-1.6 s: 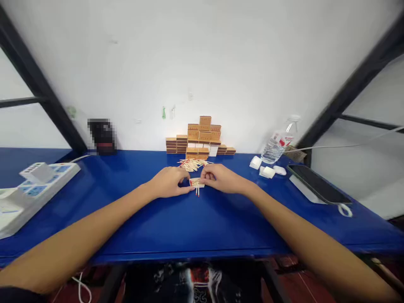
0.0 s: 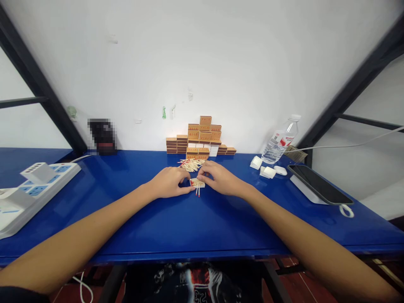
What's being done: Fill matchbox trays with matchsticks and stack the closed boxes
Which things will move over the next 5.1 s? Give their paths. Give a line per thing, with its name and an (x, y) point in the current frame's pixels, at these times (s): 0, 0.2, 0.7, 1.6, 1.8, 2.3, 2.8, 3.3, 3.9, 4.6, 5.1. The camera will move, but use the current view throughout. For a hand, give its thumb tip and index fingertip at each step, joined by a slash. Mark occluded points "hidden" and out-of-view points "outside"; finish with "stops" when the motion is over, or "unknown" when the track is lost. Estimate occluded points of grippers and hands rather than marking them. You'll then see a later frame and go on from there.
pair of red-tipped matchsticks: (198, 190) (198, 190) (198, 190) (198, 190) (198, 190) (197, 189) (197, 182) hidden hidden hidden hidden
red-tipped matchstick: hidden hidden hidden hidden hidden hidden hidden hidden (208, 170) (206, 169) (196, 176)
right hand: (198, 177)/(200, 181) (201, 181)/(201, 183) (200, 181)/(202, 183) (202, 180)/(201, 181) (203, 183)/(194, 182) (198, 189)/(196, 188) (201, 180)/(201, 182) (201, 181)/(201, 183) (217, 165)/(218, 168) (209, 170)/(212, 171) (201, 175)/(204, 178)

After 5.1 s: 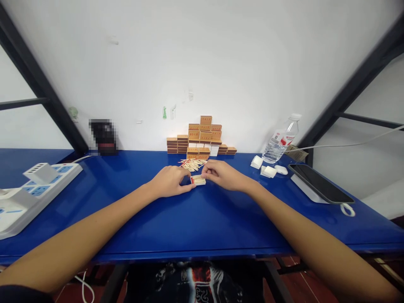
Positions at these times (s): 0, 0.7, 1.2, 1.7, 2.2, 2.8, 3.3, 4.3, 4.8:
red-tipped matchstick: hidden hidden hidden hidden hidden hidden hidden (207, 169) (291, 186)
right hand: (202, 175)/(205, 178) (209, 169)/(213, 171) (208, 167)/(202, 165) (205, 174)/(209, 179) (201, 177)/(209, 181) (207, 178)/(204, 179) (206, 182)/(203, 182) (208, 174)/(208, 176) (293, 202)/(300, 205)

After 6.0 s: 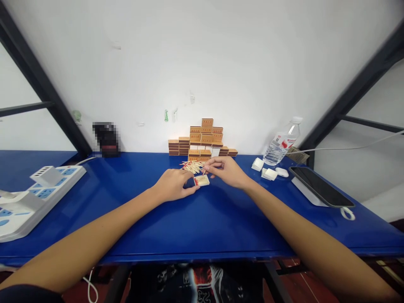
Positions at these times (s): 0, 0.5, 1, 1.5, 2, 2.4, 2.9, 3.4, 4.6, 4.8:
right hand: (204, 167)/(204, 169) (201, 169)/(200, 167) (219, 164)/(219, 166) (213, 171)/(217, 172) (215, 169)/(207, 166) (205, 167)/(206, 168) (202, 171)/(203, 173) (213, 171)/(214, 173) (202, 179)/(203, 180) (202, 178)/(203, 180)

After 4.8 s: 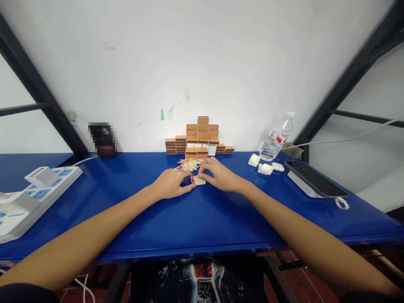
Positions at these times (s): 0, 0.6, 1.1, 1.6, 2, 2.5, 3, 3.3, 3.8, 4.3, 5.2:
right hand: (198, 175)/(200, 177) (210, 166)/(211, 167) (210, 166)/(212, 168) (202, 175)/(203, 178) (201, 177)/(202, 179) (212, 164)/(212, 166) (212, 166)/(212, 167) (212, 166)/(212, 167) (212, 165)/(213, 168) (201, 175)/(202, 178) (200, 178)/(198, 181)

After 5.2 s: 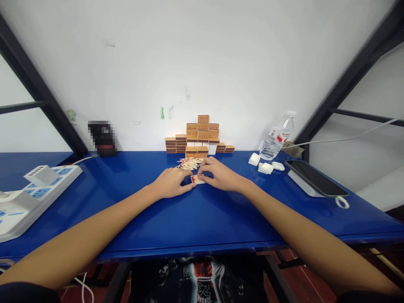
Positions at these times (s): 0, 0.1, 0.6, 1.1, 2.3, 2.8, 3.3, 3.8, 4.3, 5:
red-tipped matchstick: hidden hidden hidden hidden (208, 163) (201, 173) (197, 175) stops
right hand: (200, 177)/(199, 180) (200, 177)/(199, 180) (200, 178)/(196, 180) (201, 178)/(194, 180) (212, 164)/(213, 165) (205, 170)/(207, 173) (202, 173)/(202, 176) stops

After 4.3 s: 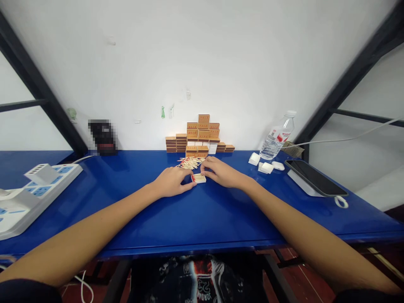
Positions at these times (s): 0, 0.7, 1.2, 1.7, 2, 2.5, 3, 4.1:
right hand: (202, 172)/(203, 175) (202, 173)/(202, 176) (201, 172)/(202, 175) (202, 172)/(204, 175) (203, 173)/(203, 175) (202, 174)/(198, 176) (204, 177)/(196, 178) (209, 162)/(210, 164)

